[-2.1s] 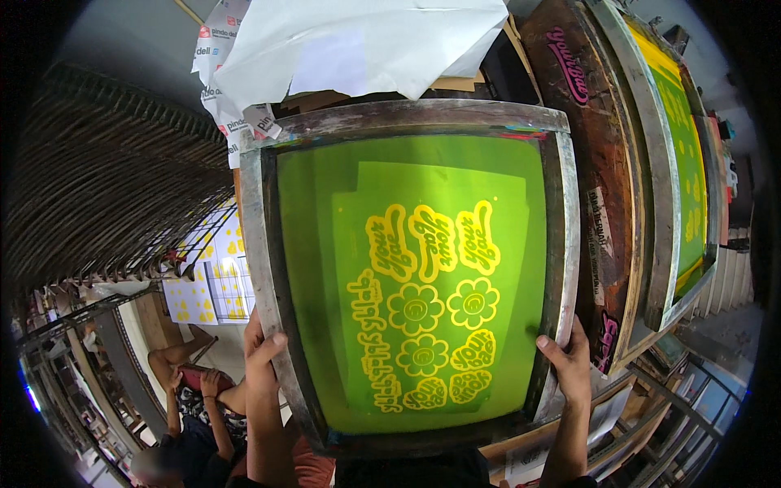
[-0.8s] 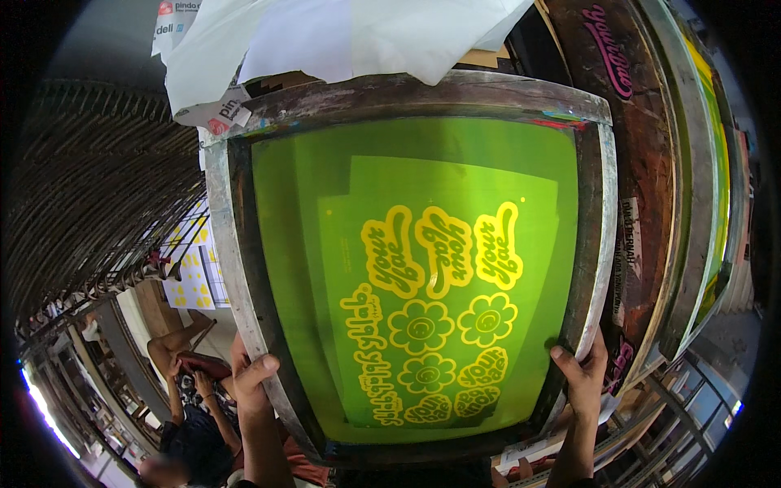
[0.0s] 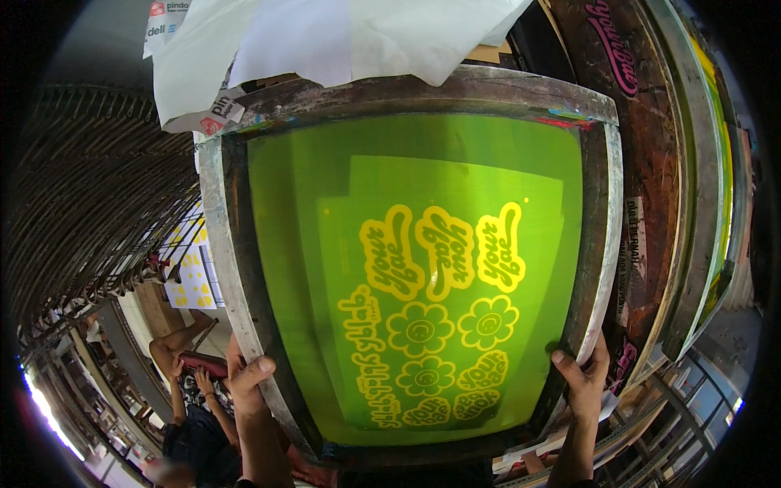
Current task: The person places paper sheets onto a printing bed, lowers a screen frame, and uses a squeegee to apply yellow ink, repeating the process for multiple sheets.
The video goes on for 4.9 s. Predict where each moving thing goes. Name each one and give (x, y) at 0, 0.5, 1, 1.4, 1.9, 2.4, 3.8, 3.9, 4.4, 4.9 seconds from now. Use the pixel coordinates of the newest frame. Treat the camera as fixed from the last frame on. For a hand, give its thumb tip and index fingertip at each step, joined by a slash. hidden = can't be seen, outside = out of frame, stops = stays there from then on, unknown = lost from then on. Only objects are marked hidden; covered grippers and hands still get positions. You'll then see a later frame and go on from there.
left hand: (266, 364)/(259, 314) (265, 364)/(259, 313) (265, 364)/(260, 314) (264, 363)/(260, 314) (268, 360)/(270, 312) (268, 354)/(269, 306) (278, 341)/(273, 293) (278, 342)/(273, 293) (279, 335)/(272, 288) (273, 329)/(270, 285)
right hand: (556, 355)/(575, 317) (556, 354)/(575, 318) (556, 353)/(574, 316) (555, 353)/(574, 315) (555, 350)/(574, 309) (561, 315)/(589, 263) (447, 183)/(467, 176) (450, 184)/(467, 175) (445, 177)/(471, 165) (440, 169)/(463, 161)

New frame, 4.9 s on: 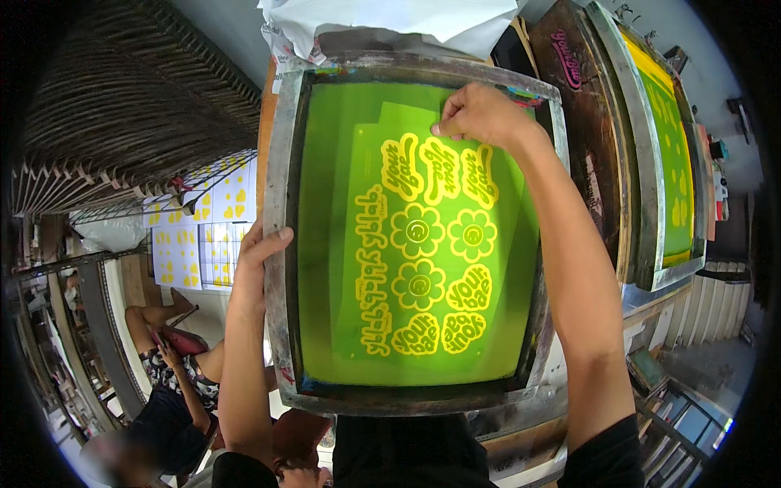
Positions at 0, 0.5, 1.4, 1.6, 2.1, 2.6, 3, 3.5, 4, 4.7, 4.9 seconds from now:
left hand: (287, 232)/(289, 207) (282, 228)/(286, 211) (369, 425)/(369, 387) (371, 417)/(381, 383) (377, 418)/(388, 379) (387, 413)/(392, 377) (392, 415)/(392, 379) (395, 418)/(392, 380) (396, 413)/(391, 380) (389, 413)/(387, 378) (377, 409)/(388, 373)
right hand: (438, 131)/(454, 130) (447, 119)/(452, 112) (436, 118)/(458, 120) (438, 116)/(457, 121) (433, 103)/(453, 117) (437, 101)/(454, 112) (439, 103)/(453, 111) (437, 103)/(453, 113) (437, 102)/(453, 111) (435, 101)/(453, 115) (428, 104)/(452, 113)

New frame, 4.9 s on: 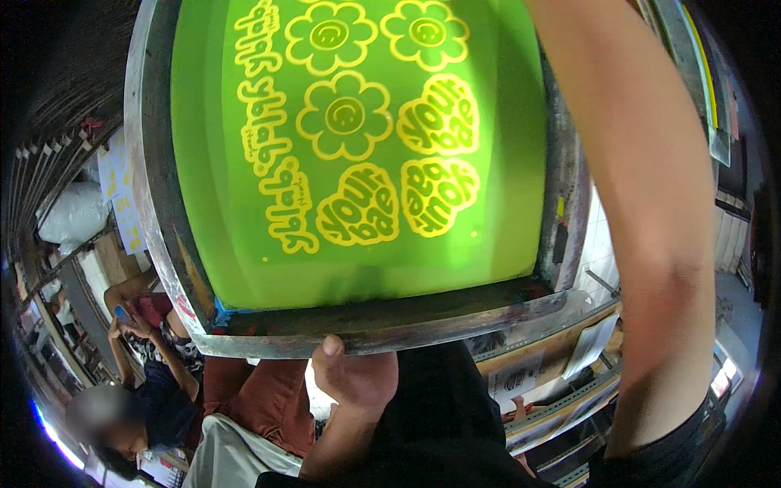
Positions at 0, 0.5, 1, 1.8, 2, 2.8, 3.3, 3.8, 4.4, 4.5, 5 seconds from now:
metal screen frame with green flower stencil: (354, 79) (365, 80) (372, 76) (349, 51) (349, 51) (349, 51) (349, 51) (350, 83) (361, 77) stops
left hand: (325, 348)/(336, 288) (335, 385)/(330, 367) (301, 319)/(271, 269) (281, 91)/(266, 35) (304, 40)/outside (320, 5)/outside (168, 89)/(167, 35) (212, 248)/(157, 195) (242, 239)/(159, 189) (250, 234)/(162, 185) (254, 224)/(161, 178)
right hand: outside outside outside (488, 27)/(484, 1) (491, 45)/(504, 7) (446, 16)/outside (565, 71)/(565, 37) (561, 228)/(576, 191) (533, 229)/(565, 185) (528, 229)/(566, 183) (506, 221)/(574, 176)

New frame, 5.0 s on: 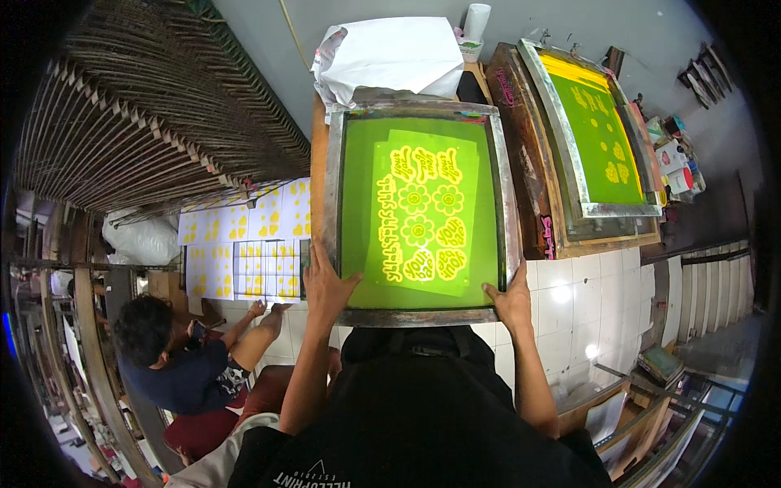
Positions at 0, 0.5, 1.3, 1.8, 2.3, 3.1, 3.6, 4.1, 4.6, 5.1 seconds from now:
left hand: (358, 276)/(314, 237) (356, 277)/(313, 238) (354, 276)/(312, 236) (355, 277)/(313, 239) (352, 277)/(311, 237) (354, 279)/(313, 240) (355, 277)/(313, 239) (355, 276)/(313, 238) (347, 261)/(310, 233) (338, 242)/(325, 238)

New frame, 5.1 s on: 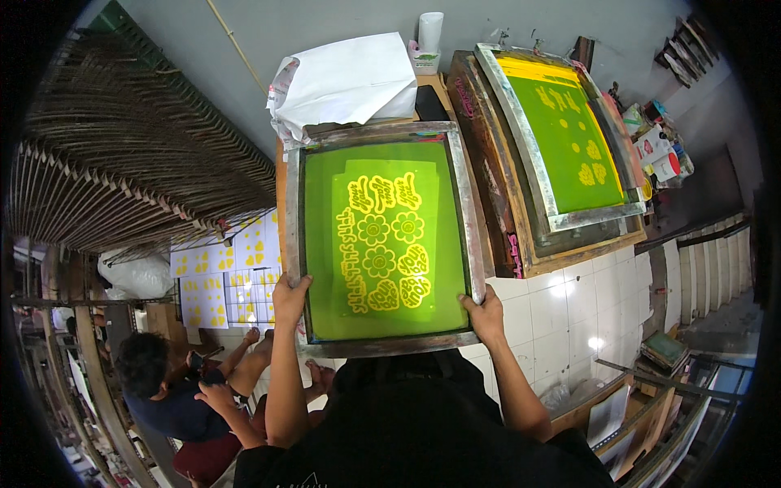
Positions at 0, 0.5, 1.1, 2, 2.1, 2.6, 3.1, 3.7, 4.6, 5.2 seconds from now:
metal screen frame with green flower stencil: (379, 239) (378, 238) (379, 237) (308, 364) (334, 370) (559, 316) (623, 362) (602, 352) (575, 270) hidden
left hand: (310, 277)/(299, 273) (302, 278)/(297, 275) (300, 284)/(297, 280) (311, 387)/(306, 381) (341, 384)/(335, 373) (456, 382)/(448, 364) (596, 386)/(603, 342) (574, 346)/(569, 347) (469, 404)/(463, 397) (513, 376)/(499, 377)
right hand: (463, 296)/(473, 289) (462, 299)/(470, 288) (467, 304)/(474, 291) (455, 404)/(469, 390) (483, 405)/(497, 395) (592, 390)/(607, 374) (592, 430)/(595, 422) (612, 387)/(604, 384) (584, 267)/(584, 270) (581, 239)/(572, 242)

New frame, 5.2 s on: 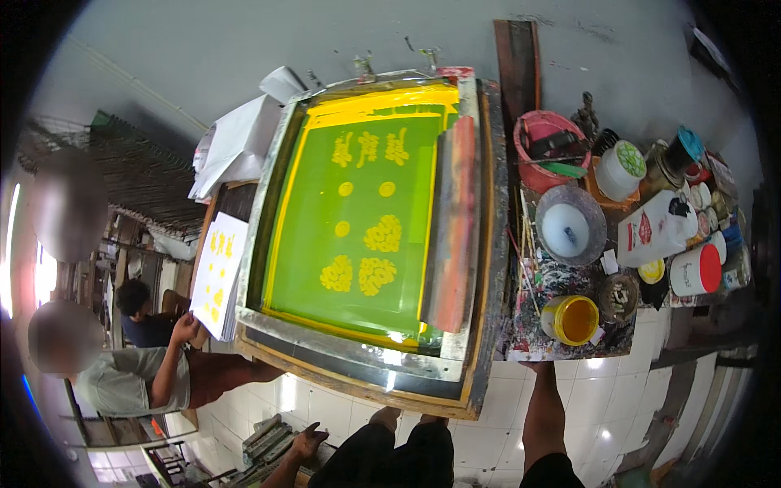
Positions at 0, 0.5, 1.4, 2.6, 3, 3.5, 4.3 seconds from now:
white sheet with yellow print: (217, 276) (217, 276) (214, 275) (105, 261) (94, 240) (173, 183) (189, 141)
left hand: (326, 436)/(324, 430) (211, 357)/(209, 352) (213, 284)/(211, 281) (131, 290)/(129, 287) (109, 264)/(109, 260) (178, 214)/(175, 214) (258, 338)/(282, 355)
right hand: (544, 336)/(536, 335) (516, 402)/(512, 399) (434, 427)/(440, 426) (424, 412)/(432, 409) (421, 412)/(429, 410) (425, 423)/(426, 422) (467, 230)/(506, 220)

